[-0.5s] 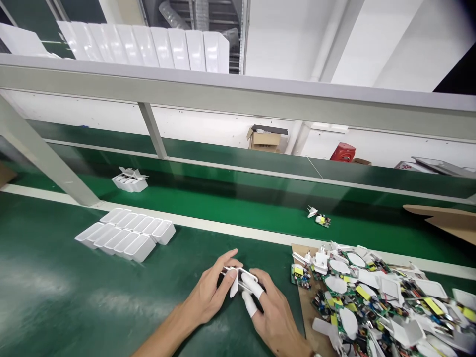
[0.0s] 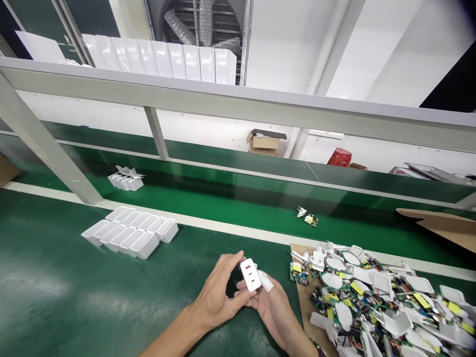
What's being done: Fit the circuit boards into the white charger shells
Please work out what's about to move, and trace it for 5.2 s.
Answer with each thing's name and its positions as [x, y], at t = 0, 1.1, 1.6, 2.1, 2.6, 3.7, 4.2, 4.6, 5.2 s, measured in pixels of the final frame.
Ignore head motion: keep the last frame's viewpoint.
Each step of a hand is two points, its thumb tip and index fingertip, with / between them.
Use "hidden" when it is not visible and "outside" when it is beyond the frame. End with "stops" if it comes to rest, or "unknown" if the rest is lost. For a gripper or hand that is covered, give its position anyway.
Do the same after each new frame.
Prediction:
white charger with plug cap: [251, 275] [273, 247] stops
circuit board with plug cap: [309, 219] [309, 219] [305, 210] [467, 258] [254, 320] [255, 279] [253, 271] stops
white charger shell: hidden hidden hidden hidden hidden [228, 264] [236, 274] [239, 277] [240, 276]
left hand: [247, 286]/[243, 253] [264, 259]/[269, 229] [283, 211]/[280, 208] [350, 222]/[343, 225] [287, 268]/[293, 246] [230, 280]/[226, 245] [232, 283]/[238, 247] stops
right hand: [260, 272]/[247, 274] [268, 284]/[263, 272] unknown

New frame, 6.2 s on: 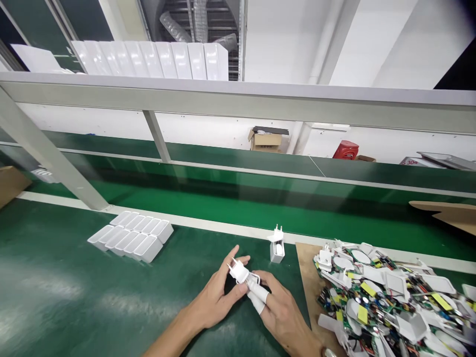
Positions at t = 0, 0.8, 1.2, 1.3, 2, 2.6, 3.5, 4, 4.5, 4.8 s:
white charger shell: [248, 280] [249, 283] [251, 286] [251, 285] [263, 247] [268, 251] stops
white charger shell: hidden hidden hidden hidden hidden [161, 234] [233, 271] [220, 268] [228, 278] [230, 275]
circuit board with plug cap: hidden hidden hidden hidden hidden hidden [358, 311] [243, 326] [239, 324] [255, 287]
left hand: [243, 284]/[238, 247] [234, 267]/[238, 250] [253, 299]/[243, 256] [252, 297]/[244, 258] [263, 256]/[257, 223] [168, 229]/[165, 229] [234, 277]/[236, 278] [217, 275]/[223, 277] [217, 274]/[234, 267] [232, 296]/[232, 249]
right hand: [262, 293]/[247, 279] [256, 292]/[249, 278] [260, 277]/[246, 278] [260, 277]/[245, 279] [260, 303]/[249, 287] unknown

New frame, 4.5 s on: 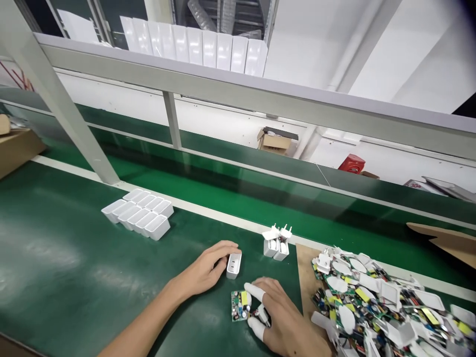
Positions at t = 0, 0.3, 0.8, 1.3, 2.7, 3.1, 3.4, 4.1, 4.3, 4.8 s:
white charger shell: [234, 264] [235, 261] [247, 267] [247, 269] [254, 276] [252, 273] [251, 272] [254, 277] [252, 269] [260, 241]
circuit board with plug cap: [241, 305] [261, 274] [263, 270] [261, 271] hidden hidden hidden hidden hidden hidden
left hand: [224, 259]/[240, 255] [235, 281]/[238, 238] [244, 276]/[249, 241] [245, 278]/[250, 242] [247, 278]/[246, 239] [241, 264]/[245, 244] [238, 256]/[244, 244] [256, 290]/[254, 251] [246, 278]/[250, 244] [257, 249]/[256, 217]
right hand: [259, 314]/[244, 287] [274, 292]/[269, 268] [273, 290]/[270, 265] [273, 294]/[269, 263] [260, 287]/[249, 275] [260, 286]/[247, 277] [257, 283]/[247, 273] [265, 273]/[251, 273] [262, 278]/[254, 264] [281, 262]/[287, 246]

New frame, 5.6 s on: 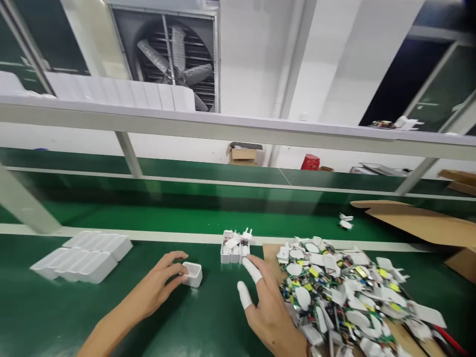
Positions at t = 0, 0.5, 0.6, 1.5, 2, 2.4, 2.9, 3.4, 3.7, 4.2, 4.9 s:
white charger shell: [191, 274] [198, 278] [194, 280] [193, 283] [200, 284] [199, 285] [200, 288] [201, 288] [201, 289] stops
circuit board with plug cap: hidden hidden [301, 247] [215, 290] [210, 283] [208, 283] [207, 284] [209, 284] [210, 285] [208, 286] hidden
left hand: [179, 272]/[181, 276] [201, 286]/[196, 289] [197, 287]/[192, 289] [191, 298]/[198, 260] [196, 294]/[202, 257] [195, 295]/[203, 258] [197, 298]/[204, 259] [198, 300]/[206, 259] [199, 300]/[207, 260] [202, 300]/[209, 262] [197, 278]/[204, 257]
right hand: [251, 282]/[248, 259] [300, 248]/[295, 241] [304, 241]/[297, 232] [227, 301]/[220, 281] [226, 296]/[219, 271] [223, 300]/[215, 271] [223, 298]/[215, 271] [227, 302]/[216, 270] [227, 302]/[216, 271] [220, 301]/[213, 274] [218, 297]/[211, 277]

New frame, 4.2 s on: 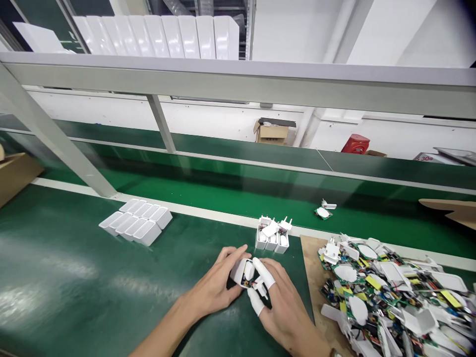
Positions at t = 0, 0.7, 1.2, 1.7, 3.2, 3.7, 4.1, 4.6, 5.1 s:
white charger shell: [241, 272] [244, 272] [242, 273] [246, 272] [242, 273] [252, 281] [253, 277] [248, 275] [247, 274]
circuit board with white pad and plug cap: [324, 211] [324, 211] [324, 211] [324, 211] [324, 211] [324, 211] [324, 211] [324, 211] [242, 192]
left hand: [239, 281]/[247, 246] [236, 261]/[241, 239] [232, 259]/[238, 240] [235, 272]/[235, 238] [237, 279]/[237, 245] [258, 298]/[245, 253] [258, 299]/[246, 252] [232, 239]/[233, 226] [238, 190]/[233, 187]
right hand: [261, 289]/[255, 262] [257, 284]/[251, 263] [257, 286]/[244, 273] [262, 289]/[247, 279] [253, 284]/[244, 274] [259, 272]/[250, 270] [259, 272]/[249, 272] [257, 282]/[251, 268] [258, 290]/[250, 268]

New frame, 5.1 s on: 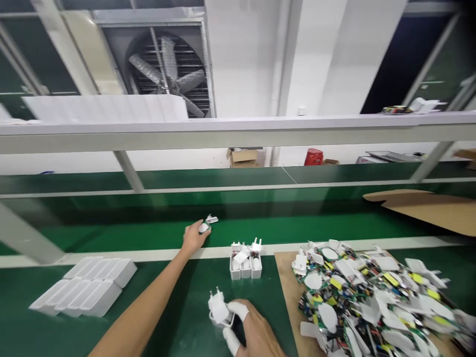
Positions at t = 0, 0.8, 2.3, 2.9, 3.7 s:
white charger shell: [222, 315] [229, 313] [226, 324] stops
left hand: [210, 222]/[205, 220] [309, 286]/[307, 249] [219, 295]/[218, 313] stops
right hand: [235, 332]/[224, 307] [243, 327]/[234, 294] [242, 331]/[232, 295] [241, 328]/[229, 297] [231, 325]/[226, 319]

